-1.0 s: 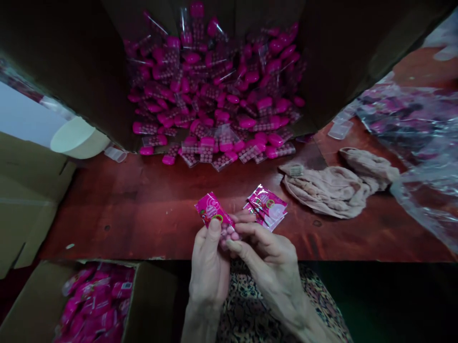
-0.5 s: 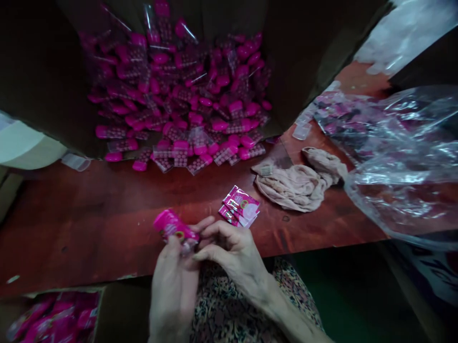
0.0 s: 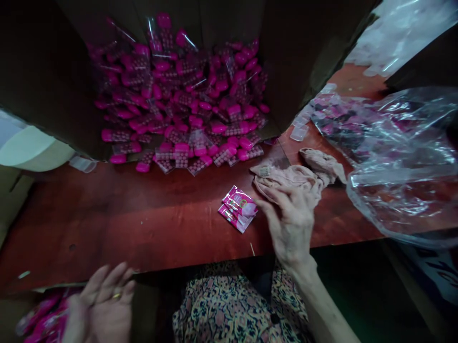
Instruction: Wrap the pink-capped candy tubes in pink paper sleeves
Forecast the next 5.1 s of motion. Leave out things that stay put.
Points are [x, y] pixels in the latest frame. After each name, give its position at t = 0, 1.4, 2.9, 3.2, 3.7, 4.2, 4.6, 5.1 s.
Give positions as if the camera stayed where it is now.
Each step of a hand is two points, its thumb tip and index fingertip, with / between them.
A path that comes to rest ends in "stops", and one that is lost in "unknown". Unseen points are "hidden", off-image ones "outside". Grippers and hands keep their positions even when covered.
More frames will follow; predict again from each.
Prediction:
pink printed sleeve: [240, 208] [216, 217] [165, 204] [163, 204] [171, 202] [179, 203] [185, 202] [190, 205]
pink-capped candy tube: hidden hidden [204, 182] [193, 200] [195, 209] [204, 214] [210, 217] [210, 223]
right hand: [261, 195]/[258, 193] [225, 216]/[225, 237] [203, 172]/[205, 167] [188, 191]/[192, 178] [192, 205]/[195, 190] [204, 209]/[199, 199] [206, 210]/[210, 197] [202, 215]/[210, 200]

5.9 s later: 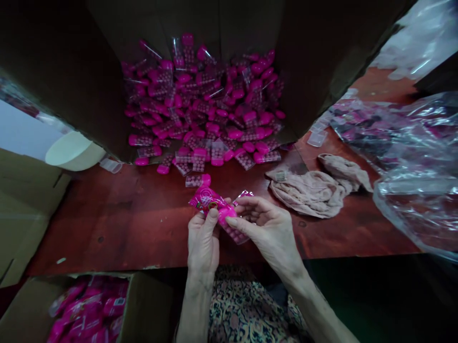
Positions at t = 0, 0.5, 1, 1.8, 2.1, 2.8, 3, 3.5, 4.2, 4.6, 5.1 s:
pink printed sleeve: [208, 201] [208, 199] [210, 201] [205, 198] [205, 201] [204, 202] [206, 201] [208, 195] [202, 196] [199, 197] [209, 207]
pink-capped candy tube: [233, 225] [228, 220] [229, 218] [225, 219] [225, 220] [224, 220] [223, 220] [219, 216] [213, 221] [212, 222] [219, 228]
left hand: [220, 204]/[223, 201] [216, 202]/[222, 208] [221, 204]/[226, 212] [214, 200]/[228, 203] [218, 201]/[228, 202] [216, 203]/[227, 205] [218, 204]/[229, 207] [218, 205]/[231, 203] [203, 208]/[220, 209] [199, 210]/[217, 204] [210, 221]/[229, 216]
right hand: [229, 216]/[234, 203] [226, 212]/[232, 205] [232, 214]/[225, 214] [226, 225]/[219, 207] [227, 225]/[219, 210] [223, 227]/[216, 220] [223, 226]/[215, 217] [223, 220]/[215, 213] [218, 220]/[209, 224] [218, 222]/[210, 230] [225, 238]/[216, 237]

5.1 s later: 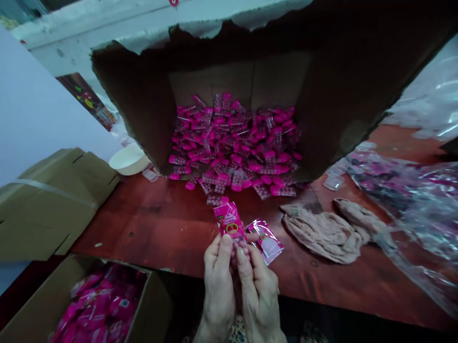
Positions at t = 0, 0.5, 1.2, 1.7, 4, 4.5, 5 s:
pink printed sleeve: [230, 223] [226, 238] [220, 249] hidden hidden hidden hidden
pink-capped candy tube: [235, 242] [233, 254] [226, 258] hidden hidden hidden hidden
left hand: [230, 233]/[245, 233] [236, 245]/[246, 245] [231, 256]/[244, 257] [121, 265]/[134, 260] [133, 307]/[130, 294] unknown
right hand: [240, 251]/[231, 251] [232, 265]/[223, 263] [228, 268]/[222, 274] [321, 233]/[314, 233] [262, 236]/[265, 230] [276, 234]/[274, 230] [280, 235]/[278, 229]

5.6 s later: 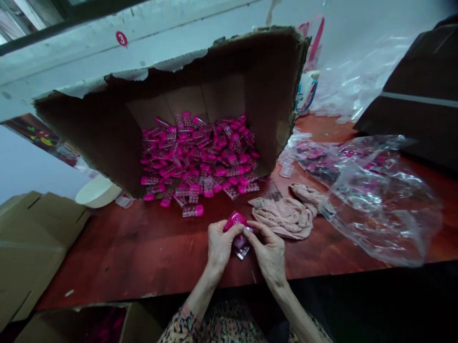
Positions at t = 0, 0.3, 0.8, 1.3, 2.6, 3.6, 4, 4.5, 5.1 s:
pink printed sleeve: [235, 224] [252, 218] [242, 228] [238, 227] [210, 249] [195, 228] [202, 229] [208, 220] [208, 221]
pink-capped candy tube: [230, 190] [230, 190] [230, 190] [230, 190] [230, 190] [226, 226] [225, 239] stops
pink printed sleeve: [237, 232] [232, 228] [228, 222] hidden [230, 215] stops
left hand: [243, 225]/[241, 232] [240, 229]/[234, 235] [231, 222]/[231, 214] [238, 225]/[237, 223] [211, 234]/[208, 239] [187, 221]/[190, 221] [196, 220]/[204, 220] [212, 220]/[216, 221] [215, 219]/[227, 224]
right hand: [246, 230]/[246, 223] [257, 222]/[253, 219] [253, 225]/[249, 229] [245, 232]/[241, 230] [217, 239]/[217, 257] [220, 233]/[224, 234] [220, 245]/[220, 246] [223, 245]/[221, 241] [223, 246]/[220, 242]

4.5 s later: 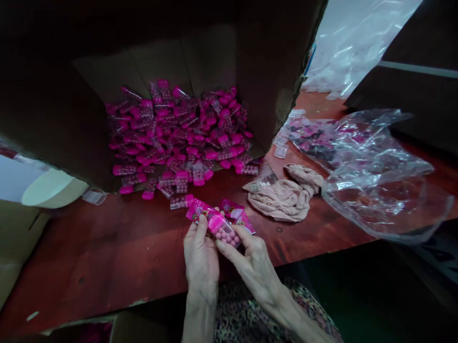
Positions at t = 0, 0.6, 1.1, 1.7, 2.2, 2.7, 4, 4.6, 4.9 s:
pink printed sleeve: [200, 212] [201, 214] [205, 214] [205, 215] [215, 213] [208, 220] [212, 213] [254, 219] [247, 225]
pink-capped candy tube: [224, 231] [225, 232] [227, 238] [228, 240] [236, 238] [230, 248] [219, 242] [233, 242] [226, 247]
left hand: [206, 212]/[210, 213] [211, 213]/[224, 216] [217, 217]/[233, 226] [214, 221]/[230, 216] [224, 225]/[244, 219] [212, 220]/[232, 220] [211, 228]/[224, 227] [245, 241]/[235, 234] [235, 241]/[224, 233]
right hand: [221, 240]/[218, 235] [221, 241]/[217, 236] [220, 246]/[215, 241] [220, 248]/[213, 244] [228, 248]/[223, 245] [224, 262]/[219, 252] [224, 245]/[215, 250] [243, 226]/[240, 233] [230, 234]/[229, 237]

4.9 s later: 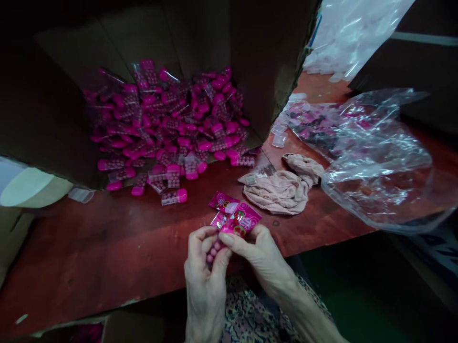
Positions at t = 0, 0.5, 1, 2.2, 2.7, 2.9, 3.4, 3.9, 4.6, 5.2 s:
pink printed sleeve: [241, 221] [208, 207] [214, 214] [185, 225] [182, 228] [175, 231] [177, 230] [177, 232] [173, 240] [172, 240]
pink-capped candy tube: [218, 247] [211, 230] [213, 234] [206, 238] [205, 245] [196, 248] [199, 248] [197, 252] [196, 254] [193, 254]
left hand: [228, 238]/[216, 230] [207, 225]/[204, 223] [206, 223]/[204, 221] [193, 236]/[199, 229] [193, 238]/[203, 239] [177, 233]/[191, 228] [179, 237]/[197, 232] [183, 234]/[194, 228] [174, 243]/[189, 238] [168, 245]/[185, 236]
right hand: [221, 232]/[222, 234] [209, 242]/[213, 221] [212, 240]/[211, 239] [207, 244]/[205, 250] [204, 249]/[198, 248] [196, 248]/[195, 262] [200, 254]/[196, 263] [196, 256]/[191, 258] [196, 262]/[188, 244] [193, 263]/[191, 250]

